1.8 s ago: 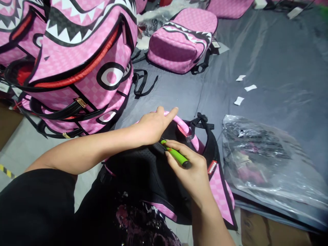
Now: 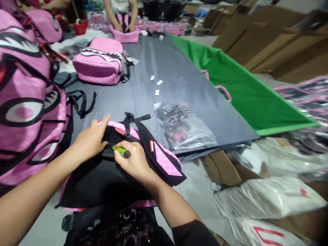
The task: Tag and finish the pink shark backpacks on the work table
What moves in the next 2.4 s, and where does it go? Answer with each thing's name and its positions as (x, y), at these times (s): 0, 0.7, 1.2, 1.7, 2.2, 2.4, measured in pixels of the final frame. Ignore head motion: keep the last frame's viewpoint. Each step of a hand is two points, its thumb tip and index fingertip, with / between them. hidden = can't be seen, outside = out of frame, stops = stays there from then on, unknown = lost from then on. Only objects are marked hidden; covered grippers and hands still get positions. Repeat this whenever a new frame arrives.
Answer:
green pen-shaped tool: (121, 151) hidden hidden (188, 142) (173, 167) (165, 160)
pink shark backpack: (120, 169) (125, 166) (128, 168) (128, 177) (117, 194) (117, 194)
black and pink tag: hidden hidden hidden (167, 139) (138, 167) (135, 169)
left hand: (106, 141)/(110, 118) (107, 141)/(110, 117) (107, 141)/(111, 118) (115, 136)/(114, 114) (129, 164)/(132, 161) (126, 164)/(130, 165)

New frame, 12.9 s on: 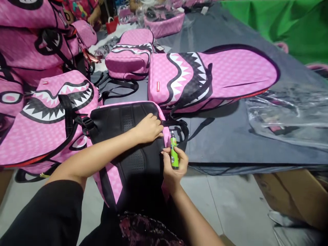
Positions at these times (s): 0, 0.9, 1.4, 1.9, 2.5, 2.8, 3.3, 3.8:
green pen-shaped tool: (174, 152) (182, 146) (183, 146) (179, 146) (179, 145) (176, 146) (208, 140) (183, 85)
pink shark backpack: (208, 79) (208, 79) (208, 79) (208, 79) (208, 79) (208, 79) (208, 79) (206, 70)
pink shark backpack: (133, 154) (130, 155) (127, 147) (125, 144) (125, 144) (125, 145) (133, 154) (134, 153)
left hand: (164, 137)/(158, 132) (153, 144)/(151, 139) (149, 143)/(150, 148) (150, 143)/(150, 148) (151, 142)/(150, 146) (152, 143)/(151, 145) (154, 143)/(151, 144) (154, 141)/(150, 139)
right hand: (164, 154)/(174, 149) (177, 143)/(177, 138) (170, 140)/(171, 146) (167, 141)/(167, 146) (167, 142)/(167, 146) (166, 142)/(166, 146) (191, 128)/(191, 118) (178, 88)/(181, 79)

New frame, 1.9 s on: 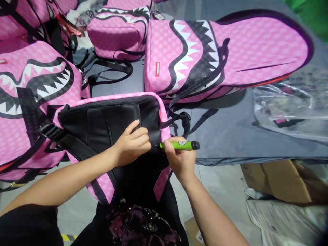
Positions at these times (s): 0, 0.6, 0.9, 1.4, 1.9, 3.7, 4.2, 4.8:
green pen-shaped tool: (179, 146) (179, 143) (175, 145) (216, 139) (187, 66) hidden hidden (119, 186)
pink shark backpack: (223, 56) (223, 56) (223, 56) (223, 56) (220, 43) (194, 59) stops
pink shark backpack: (115, 143) (115, 144) (115, 144) (125, 155) (126, 154) (133, 187) (115, 186) (117, 196)
clear plastic bag of tags: (293, 111) (293, 111) (293, 111) (293, 111) (293, 111) hidden hidden (116, 99)
left hand: (145, 142)/(144, 146) (146, 141)/(145, 144) (147, 141)/(146, 143) (150, 141)/(146, 142) (149, 138)/(144, 136) (128, 179)/(118, 178) (114, 180)/(113, 183) (94, 167)/(102, 162)
right hand: (165, 139)/(165, 144) (165, 139)/(165, 144) (164, 140)/(164, 144) (195, 123)/(197, 111) (180, 70)/(185, 58) unknown

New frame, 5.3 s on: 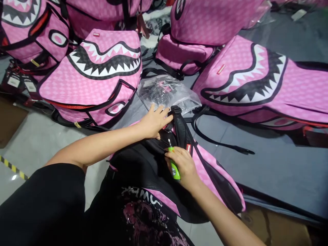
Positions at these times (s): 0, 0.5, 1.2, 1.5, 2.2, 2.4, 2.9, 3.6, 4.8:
green pen-shaped tool: (174, 164) (181, 157) (171, 147) (172, 148) (175, 148) (171, 146) (172, 147) (172, 148) (165, 148)
pink shark backpack: (172, 171) (170, 170) (165, 165) (165, 165) (166, 162) (163, 163) (165, 164) (168, 167) (172, 169)
left hand: (160, 137)/(172, 117) (161, 137)/(174, 120) (160, 136)/(173, 116) (159, 135)/(172, 116) (159, 135)/(172, 116) (158, 134)/(171, 116) (157, 132)/(170, 116) (151, 139)/(170, 115) (137, 133)/(149, 111)
right hand: (168, 160)/(164, 157) (170, 155)/(171, 141) (167, 149)/(162, 143) (169, 149)/(161, 144) (170, 149)/(159, 144) (168, 148)/(158, 143) (166, 147)/(160, 142) (165, 147)/(162, 142) (159, 147)/(156, 142)

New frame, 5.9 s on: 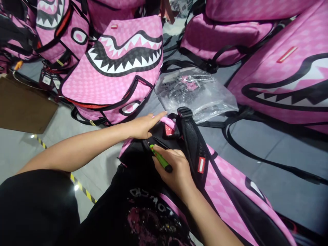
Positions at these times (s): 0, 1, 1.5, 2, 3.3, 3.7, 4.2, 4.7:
green pen-shaped tool: (160, 158) (159, 150) (158, 150) (158, 148) (157, 149) (159, 149) (156, 149) (156, 148)
pink shark backpack: (195, 184) (192, 177) (193, 183) (193, 185) (194, 181) stops
right hand: (156, 157)/(152, 148) (154, 149)/(152, 141) (153, 148)/(151, 140) (154, 147)/(151, 140) (154, 149)/(150, 141) (154, 149)/(149, 141) (153, 150)/(148, 142) (153, 152)/(148, 143)

